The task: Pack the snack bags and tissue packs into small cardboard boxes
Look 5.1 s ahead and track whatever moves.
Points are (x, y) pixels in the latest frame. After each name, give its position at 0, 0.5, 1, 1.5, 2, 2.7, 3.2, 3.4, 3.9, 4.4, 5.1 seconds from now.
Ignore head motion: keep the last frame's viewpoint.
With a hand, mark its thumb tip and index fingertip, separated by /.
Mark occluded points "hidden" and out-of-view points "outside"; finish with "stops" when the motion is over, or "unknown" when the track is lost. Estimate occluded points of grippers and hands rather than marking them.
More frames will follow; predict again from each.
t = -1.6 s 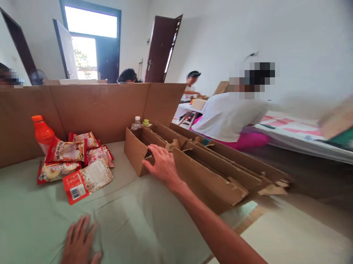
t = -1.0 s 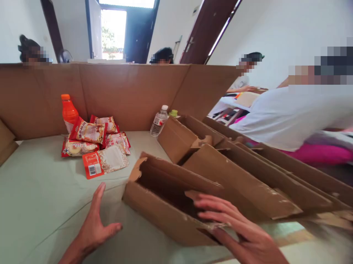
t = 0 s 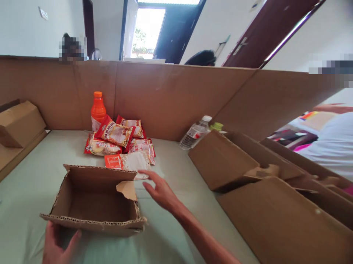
small cardboard box: (97, 199) (98, 199) (107, 189) (117, 177) (117, 177) (117, 177) (117, 177) (117, 177) (117, 177) (117, 177) (113, 174)
orange and white nut pouch: (128, 162) (137, 177) (178, 244) (153, 250) (121, 224) (123, 239) (123, 235) (123, 238) (134, 248) (116, 149) (112, 165)
right hand: (143, 184)/(135, 172) (146, 174)/(138, 168) (190, 235)/(184, 209) outside/(165, 243) (151, 217)/(151, 197) (140, 235)/(139, 231) (139, 217)/(139, 204) (137, 222)/(134, 206) (159, 245)/(161, 238) (133, 143)/(136, 141) (132, 165)/(130, 169)

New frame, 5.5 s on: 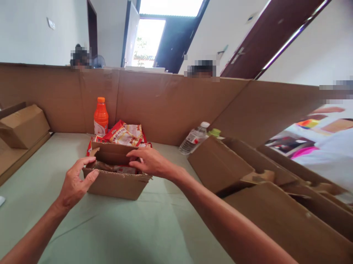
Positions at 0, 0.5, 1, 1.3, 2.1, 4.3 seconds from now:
small cardboard box: (117, 175) (116, 174) (114, 176) (105, 193) (96, 196) hidden
left hand: (97, 169)/(96, 161) (97, 166)/(93, 149) (100, 169)/(104, 161) (87, 218)/(88, 193) (72, 234)/(77, 205) (118, 226)/(117, 198)
right hand: (132, 164)/(126, 160) (129, 166)/(125, 156) (131, 169)/(132, 158) (120, 179)/(117, 165) (119, 191)/(117, 185) unknown

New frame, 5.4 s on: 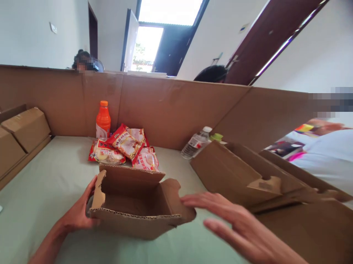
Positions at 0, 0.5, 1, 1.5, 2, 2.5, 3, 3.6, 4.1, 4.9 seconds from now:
small cardboard box: (138, 203) (137, 197) (139, 201) (136, 208) (136, 204) (132, 204) (134, 208) (131, 209) (133, 204) (132, 204)
red-edged snack bag: (126, 143) (145, 141) (185, 136) (138, 198) (124, 205) (130, 206) (130, 206) (130, 206) hidden hidden
left hand: (100, 223)/(96, 176) (102, 226)/(99, 177) (102, 222)/(99, 177) (102, 228)/(99, 178) (103, 225)/(101, 179) (103, 223)/(95, 189) (101, 223)/(104, 223) (104, 228)/(101, 226) (102, 199)/(97, 181) (108, 206)/(111, 187)

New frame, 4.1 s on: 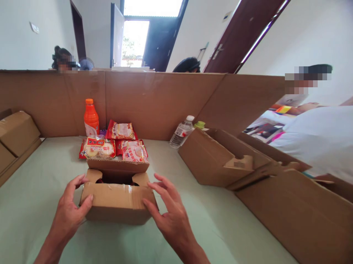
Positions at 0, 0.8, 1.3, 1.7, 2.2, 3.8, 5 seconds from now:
small cardboard box: (117, 194) (117, 195) (103, 206) (35, 180) (40, 145) hidden (39, 140)
small cardboard box: (212, 158) (212, 158) (212, 158) (212, 158) (212, 158) (212, 158) (205, 160)
left hand: (89, 192)/(84, 177) (94, 199)/(98, 181) (75, 238)/(76, 209) (27, 188)/(13, 183) (42, 147)/(27, 143) (127, 211)/(126, 196) outside/(147, 247)
right hand: (148, 196)/(148, 183) (140, 207)/(135, 182) (129, 200)/(124, 180) (91, 198)/(89, 186) (96, 207)/(91, 206) (141, 196)/(137, 191) (214, 159)/(209, 154)

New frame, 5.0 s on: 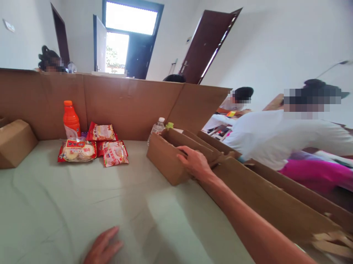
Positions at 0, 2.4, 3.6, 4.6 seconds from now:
small cardboard box: (172, 156) (96, 213) (102, 225) (105, 220)
rice cracker bag: (78, 151) (91, 168) (73, 189) (74, 220)
left hand: outside/(123, 244) (48, 245)/(52, 191) (49, 254)/(57, 187) (51, 258)/(61, 189)
right hand: (178, 155)/(175, 151) (99, 162)/(107, 163) (109, 191)/(105, 200) (85, 217)/(70, 222)

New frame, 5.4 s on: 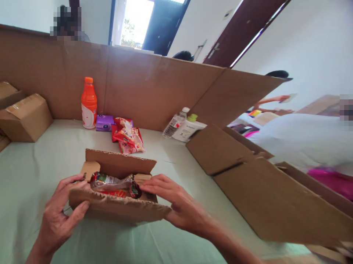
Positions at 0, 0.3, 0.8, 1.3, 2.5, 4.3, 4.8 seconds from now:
small cardboard box: (119, 191) (122, 191) (121, 195) (105, 200) outside (48, 149) (48, 149)
left hand: (84, 201)/(88, 185) (85, 193)/(82, 172) (87, 192)/(92, 170) (83, 238)/(82, 198) outside (97, 195)/(98, 190) (97, 196)/(98, 190)
right hand: (151, 200)/(137, 190) (163, 187)/(152, 180) (150, 223)/(141, 191) (141, 199)/(131, 178) (97, 187)/(93, 183) unknown

